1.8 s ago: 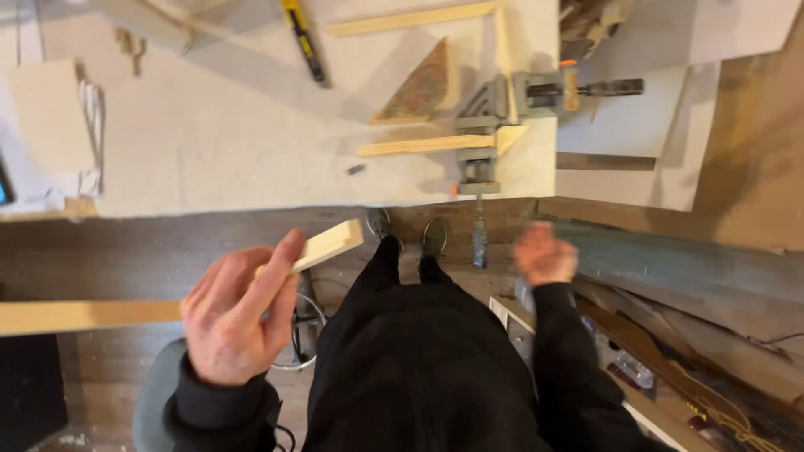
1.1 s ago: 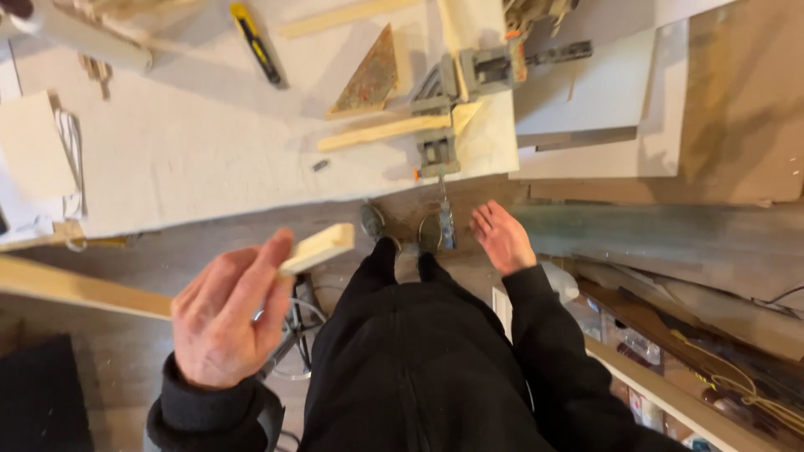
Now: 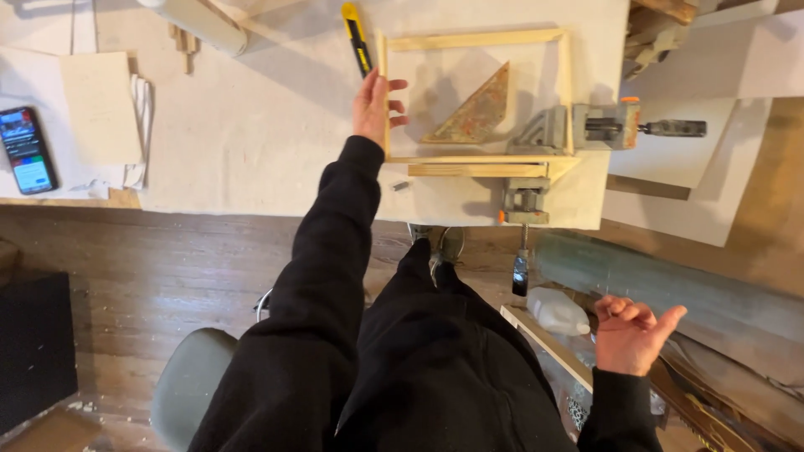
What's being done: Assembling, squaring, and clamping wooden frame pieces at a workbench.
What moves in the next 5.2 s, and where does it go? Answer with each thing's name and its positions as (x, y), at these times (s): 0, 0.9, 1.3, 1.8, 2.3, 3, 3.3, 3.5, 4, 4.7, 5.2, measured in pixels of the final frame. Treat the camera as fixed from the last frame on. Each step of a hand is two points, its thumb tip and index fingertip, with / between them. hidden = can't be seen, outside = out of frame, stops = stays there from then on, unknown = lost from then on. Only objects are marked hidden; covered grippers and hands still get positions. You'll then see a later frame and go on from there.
L-shaped wooden frame half: (560, 35) (560, 35) (560, 35) (560, 35) (560, 35) (560, 35) (560, 35) (573, 28) (588, 24) (606, 11) outside
paint-stained triangular plate: (479, 113) (479, 113) (479, 113) (479, 113) (479, 113) (479, 113) (479, 113) (481, 114) (536, 103) (560, 116) (567, 110)
left hand: (382, 80)/(382, 65) (414, 116)/(399, 91) (408, 169)/(452, 104) (480, 176)/(545, 117) (563, 148)/(661, 131) (579, 245)/(600, 224) (471, 109)/(472, 85) (460, 117)/(467, 97) (512, 110)/(519, 86) (544, 118)/(555, 89) (541, 128)/(535, 98)
right hand: (685, 318)/(628, 328) (645, 272)/(560, 252) (454, 303)/(449, 210) (472, 334)/(499, 234) (556, 346)/(555, 282) (787, 243)/(750, 259) (618, 90)/(622, 63) (567, 73)/(582, 56) (575, 84)/(587, 68) (585, 78)/(592, 60) (590, 83)/(596, 63)

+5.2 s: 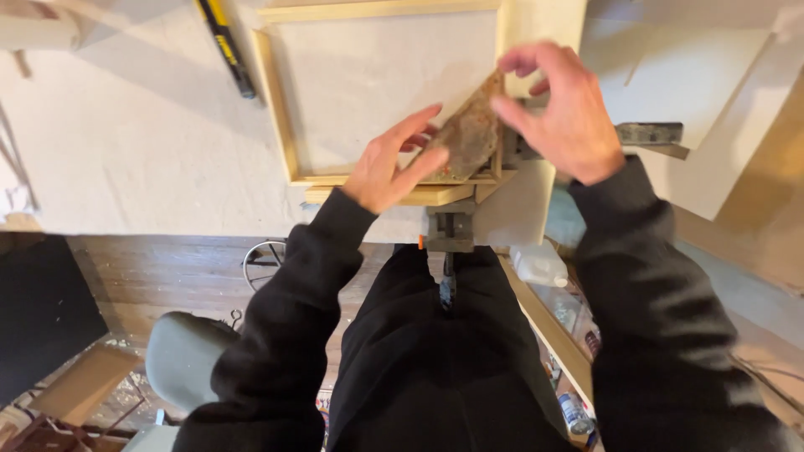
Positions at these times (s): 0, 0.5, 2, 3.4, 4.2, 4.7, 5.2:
L-shaped wooden frame half: (294, 178) (294, 179) (290, 175) (280, 175) (274, 185) stops
paint-stained triangular plate: (469, 136) (454, 153) (456, 139) (459, 131) (457, 142) (459, 138) (464, 143)
pointed wooden spacer strip: (408, 196) (403, 193) (423, 187) (415, 187) (430, 195) stops
left hand: (442, 154)/(437, 106) (360, 207)/(387, 171) (415, 209)/(446, 190) (429, 211)/(448, 188) (431, 214)/(444, 194) stops
right hand: (500, 96)/(510, 63) (472, 190)/(429, 137) (467, 206)/(450, 154) (472, 217)/(463, 171) (455, 287)/(428, 283) (448, 304)/(453, 289) (460, 298)/(437, 294)

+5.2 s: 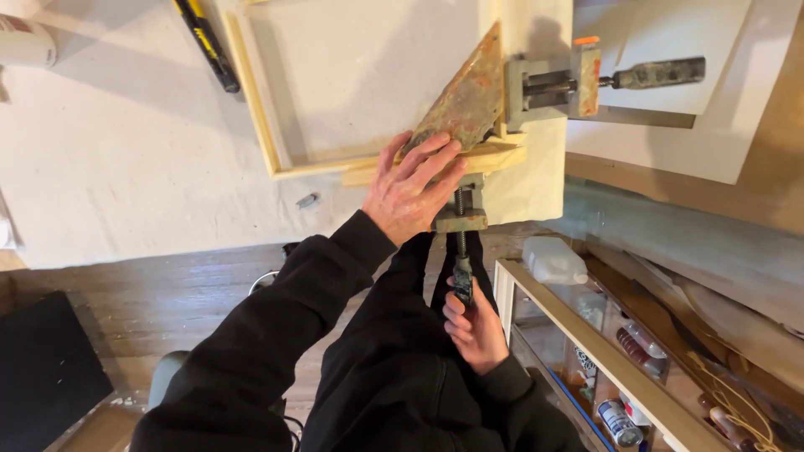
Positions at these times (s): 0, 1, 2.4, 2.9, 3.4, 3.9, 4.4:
L-shaped wooden frame half: (275, 172) (270, 164) (279, 151) stops
L-shaped wooden frame half: (499, 8) (499, 8) outside outside stops
paint-stained triangular plate: (470, 100) (470, 91) (458, 97) (455, 93) stops
clamp screw with black handle: (662, 73) (662, 73) hidden (641, 54) (647, 53) (630, 71) (655, 49)
pointed wooden spacer strip: (440, 164) (437, 155) (403, 158) stops
left hand: (445, 186)/(461, 160) (453, 180)/(462, 154) (481, 180)/(497, 122) (478, 174)/(494, 122) stops
right hand: (482, 281)/(457, 280) (487, 264)/(464, 274) outside (629, 86)/(624, 58) (640, 80)/(636, 52) (634, 55)/(636, 97) (651, 74)/(656, 46)

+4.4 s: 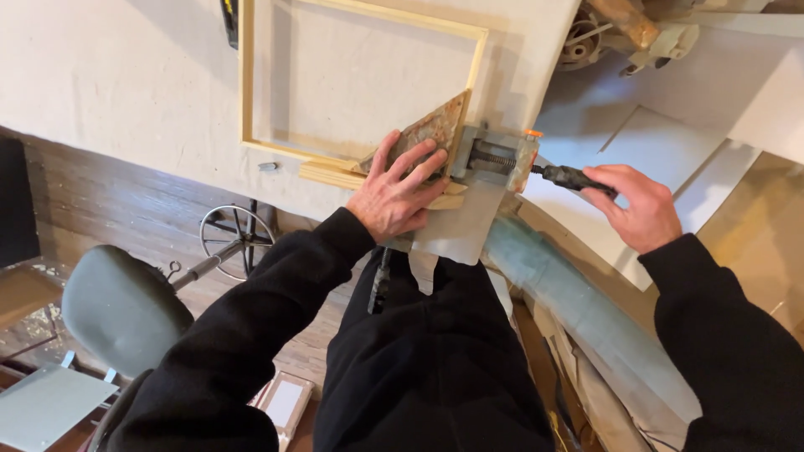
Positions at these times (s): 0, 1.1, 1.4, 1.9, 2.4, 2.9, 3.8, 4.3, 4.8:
L-shaped wooden frame half: (247, 139) (228, 135) (230, 143) (228, 139) (227, 142) (235, 105) (253, 115) (258, 110) (261, 108)
paint-stained triangular plate: (430, 136) (423, 134) (441, 135) (439, 121) (433, 119) (421, 142) stops
clamp screw with black handle: (378, 290) (378, 290) (378, 290) (389, 283) hidden hidden (412, 325) stops
clamp screw with black handle: (578, 180) (567, 169) (559, 171) (559, 171) (559, 171) hidden hidden hidden hidden
left hand: (420, 215)/(443, 184) (415, 208)/(434, 173) (414, 202)/(435, 175) (417, 200)/(440, 173) (414, 195)/(441, 166) (332, 164)/(350, 158) (337, 170)/(354, 162) stops
right hand: (585, 193)/(595, 173) (546, 180)/(567, 190) (439, 275)/(433, 270) (383, 270)/(400, 274) (367, 210)/(448, 198) (380, 206)/(451, 195) (388, 224)/(441, 209) (387, 229)/(439, 216) (386, 230)/(439, 218)

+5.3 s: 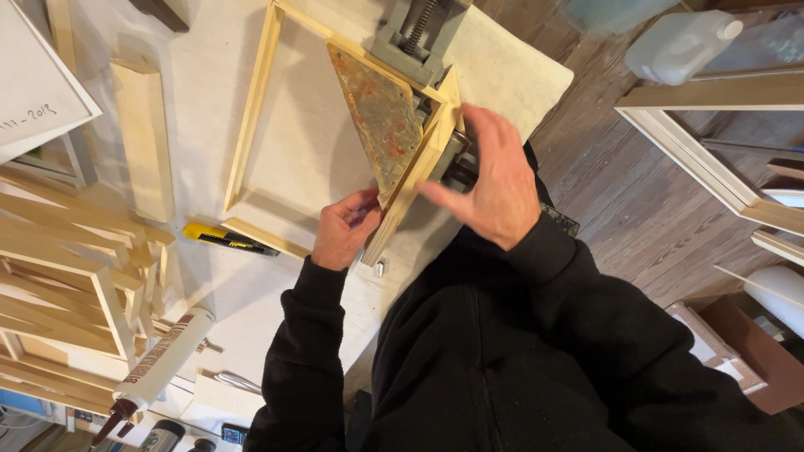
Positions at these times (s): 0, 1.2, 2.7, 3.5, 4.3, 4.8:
right hand: (419, 197)/(461, 112) (440, 191)/(403, 184) (444, 112)/(458, 103) (439, 112)/(453, 103) (466, 115)/(448, 109) (437, 115)/(472, 87)

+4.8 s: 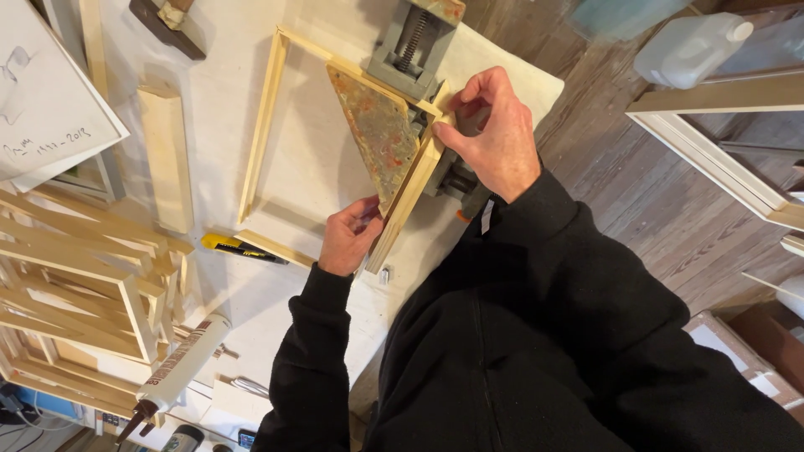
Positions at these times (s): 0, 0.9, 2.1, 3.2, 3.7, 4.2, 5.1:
paint-stained triangular plate: (381, 129) (381, 129) (381, 129) (366, 101) (365, 106) (371, 116) (347, 119)
clamp screw with black handle: hidden hidden (541, 215) (539, 208) (527, 200) (525, 219) (525, 219)
pointed wooden spacer strip: (408, 201) (408, 200) (429, 131) stops
left hand: (382, 217)/(385, 196) (383, 218)/(383, 198) (375, 219)/(377, 195) (440, 155)/(419, 125) (432, 153)/(422, 127) (439, 165)/(424, 134) (434, 165)/(417, 130)
right hand: (438, 127)/(470, 100) (454, 98)/(471, 89) (542, 196)/(517, 222) (523, 203)/(520, 203) (509, 187)/(520, 176) (443, 115)/(457, 104) (525, 97)/(536, 98)

